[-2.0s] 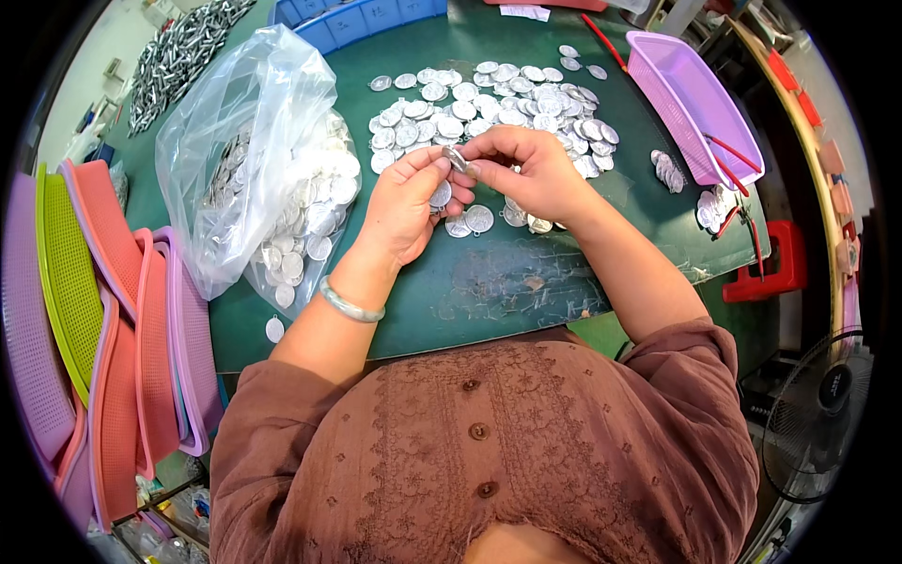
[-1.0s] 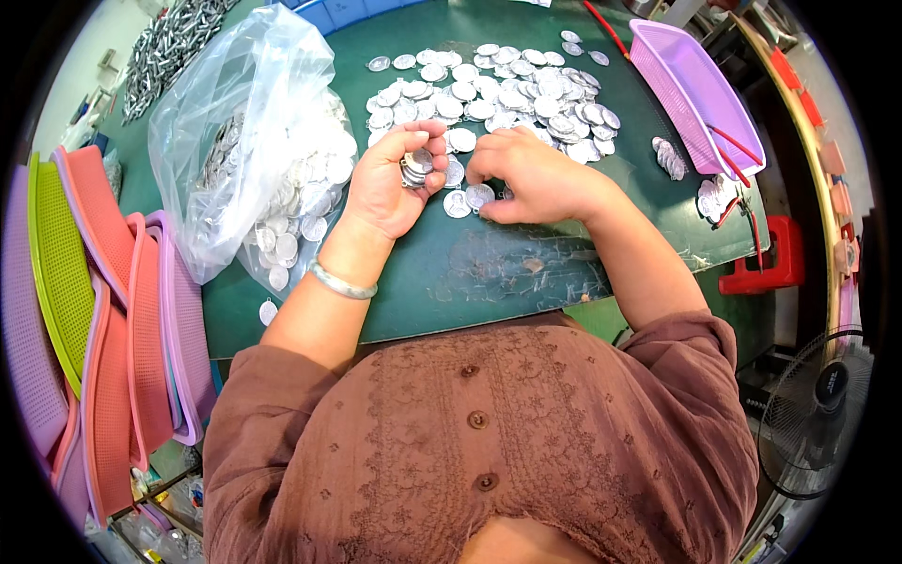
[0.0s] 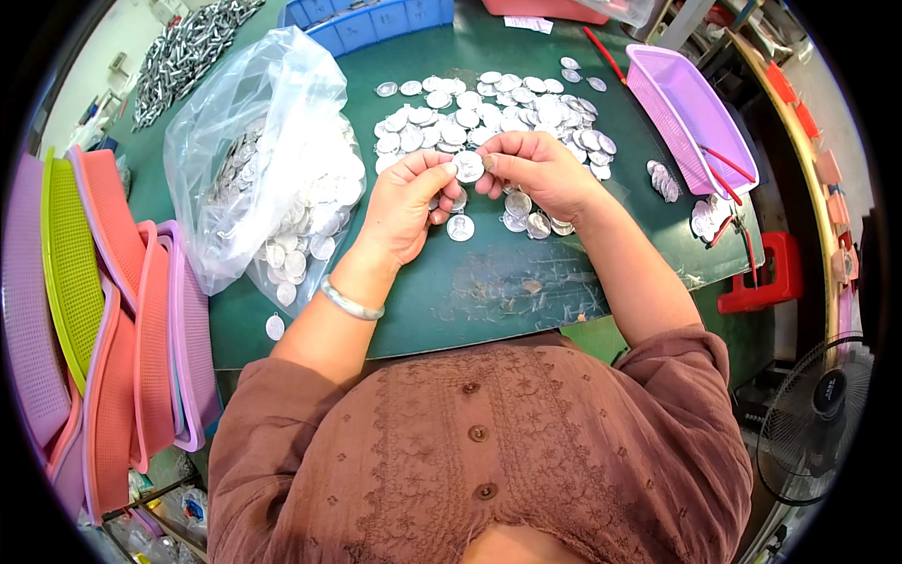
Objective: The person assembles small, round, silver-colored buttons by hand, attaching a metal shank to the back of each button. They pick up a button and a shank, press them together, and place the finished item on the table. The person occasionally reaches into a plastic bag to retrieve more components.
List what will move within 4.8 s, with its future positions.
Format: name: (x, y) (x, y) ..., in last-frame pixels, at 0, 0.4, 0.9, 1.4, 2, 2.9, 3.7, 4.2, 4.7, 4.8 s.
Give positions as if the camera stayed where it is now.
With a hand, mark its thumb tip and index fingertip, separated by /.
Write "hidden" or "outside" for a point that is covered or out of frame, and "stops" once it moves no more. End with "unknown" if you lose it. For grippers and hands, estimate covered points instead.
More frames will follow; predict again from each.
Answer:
small stack of silver medallions: (433, 203) hidden hidden hidden hidden hidden hidden (425, 187) (417, 181) (416, 181)
left hand: (451, 165)/(456, 165) (451, 163)/(456, 157) (452, 162)/(460, 150) (455, 163)/(461, 149) (461, 170)/(463, 169) (459, 173)/(465, 176) (464, 174)/(464, 177) (460, 176)/(462, 177) (455, 167)/(456, 148) (455, 166)/(456, 142)

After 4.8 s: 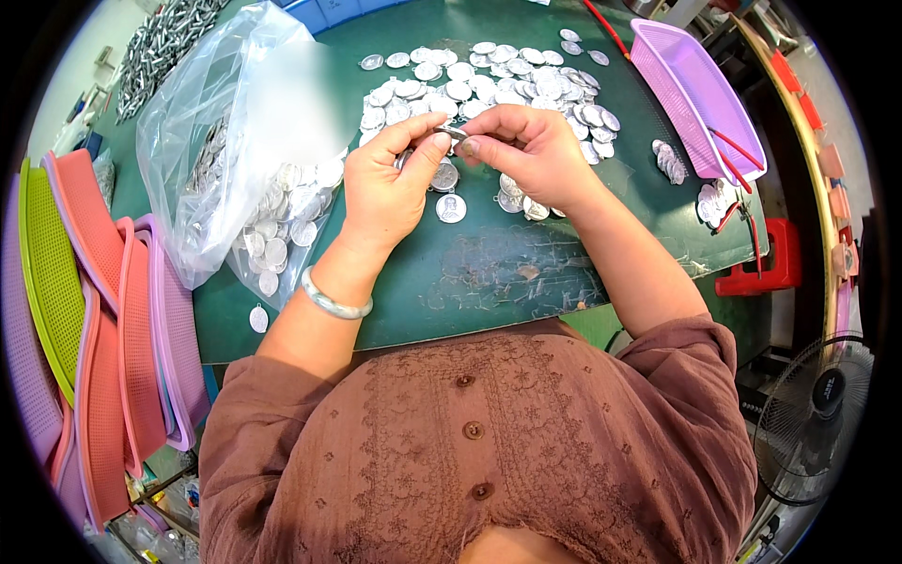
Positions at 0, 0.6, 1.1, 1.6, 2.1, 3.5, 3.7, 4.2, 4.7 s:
round silver medallion: (452, 133) (450, 130) (449, 130) (472, 126) (463, 141) (270, 369) (227, 440) (157, 481) (119, 391)
small stack of silver medallions: (402, 159) (414, 174) (424, 186) (283, 158) (182, 148) hidden hidden hidden hidden
left hand: (444, 142)/(445, 116) (451, 142)/(450, 113) (447, 140)/(453, 116) (267, 113)/(274, 79) (164, 117)/(188, 107) (265, 373)/(270, 362) (221, 444)/(221, 434) (160, 483)/(155, 482) (119, 394)/(118, 393)
right hand: (472, 146)/(464, 137) (466, 151)/(467, 139) (464, 155)/(464, 143) (491, 129)/(487, 129) (493, 140)/(484, 145) (286, 373)/(285, 369) (265, 428)/(265, 419) (257, 348)/(225, 351) (263, 330)/(241, 332)

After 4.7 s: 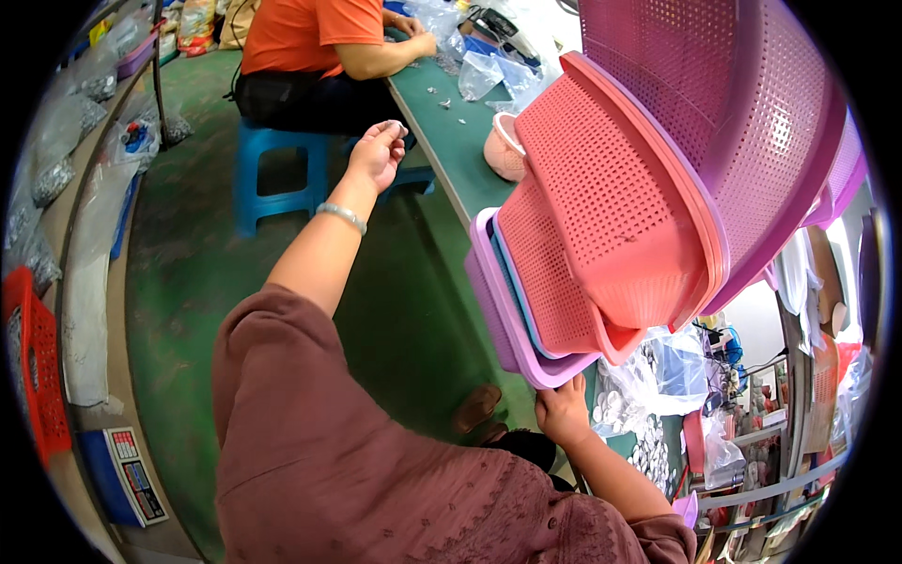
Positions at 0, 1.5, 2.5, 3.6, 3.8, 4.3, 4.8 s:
round silver medallion: (400, 128) (437, 109) hidden hidden hidden hidden hidden
left hand: (395, 125)/(397, 124) (436, 106)/(438, 106) (434, 108)/(437, 105) (439, 113)/(442, 109) stops

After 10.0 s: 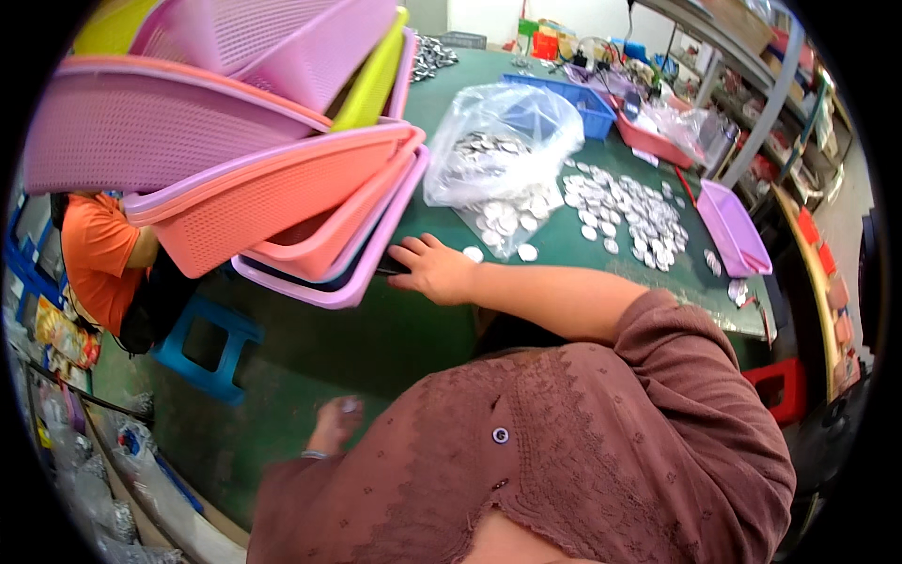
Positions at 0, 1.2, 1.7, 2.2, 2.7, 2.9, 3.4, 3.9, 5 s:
round silver medallion: hidden (596, 240) (607, 244) (608, 243) (609, 244) (608, 244) (530, 131) hidden hidden
loose pile of silver medallions: (630, 211) (630, 211) (630, 211) (630, 211) (630, 211) (630, 211) (630, 211) (630, 211) (610, 215)
left hand: (336, 389)/(346, 395) (592, 240)/(598, 236) (601, 245)/(603, 231) (600, 245)/(600, 241) (602, 249)/(604, 252) (601, 250)/(603, 253) (532, 144)/(525, 145) (457, 226)/(451, 215) (553, 244)/(556, 231)
right hand: (418, 285)/(394, 281) (611, 253)/(607, 244) (619, 251)/(614, 243) (622, 256)/(615, 252) (624, 255)/(618, 253) (623, 255)/(618, 253) (620, 271)/(615, 268) (605, 274)/(601, 268) (617, 193)/(608, 185)

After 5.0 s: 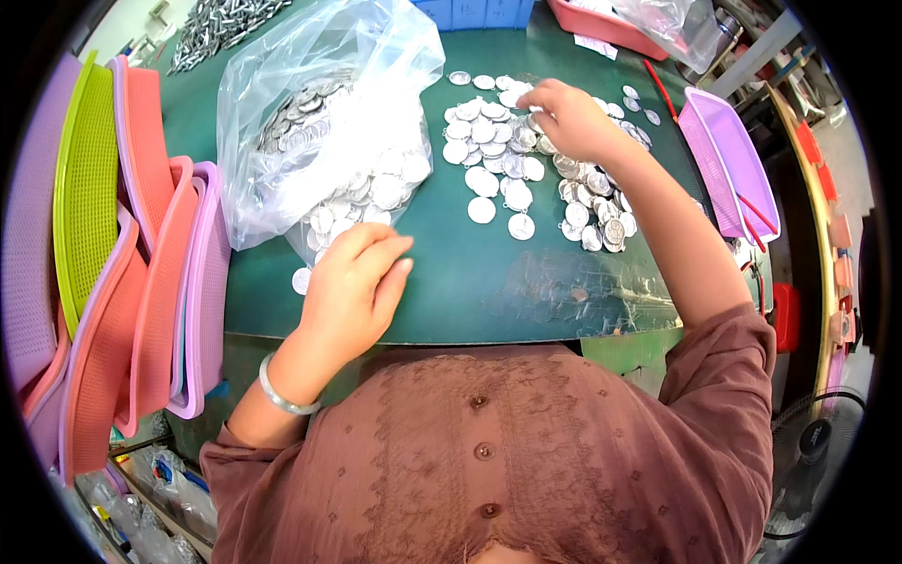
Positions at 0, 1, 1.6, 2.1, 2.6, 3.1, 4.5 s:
round silver medallion: hidden (505, 84) (505, 84) (505, 84) (497, 88) (523, 162) (519, 171)
loose pile of silver medallions: (533, 149) (552, 167) (549, 171) (558, 169) (583, 137) stops
left hand: (403, 267)/(405, 244) (514, 187)/(492, 149) (470, 146)/(462, 116) (496, 189)/(498, 167) (503, 194)/(505, 168) (505, 167)/(512, 161) (494, 171)/(507, 174)
right hand: (539, 117)/(523, 106) (507, 142)/(483, 126) (501, 113)/(486, 105) (520, 109)/(524, 103) (495, 97)/(501, 83) (529, 175)/(527, 151) (541, 172)/(529, 173)

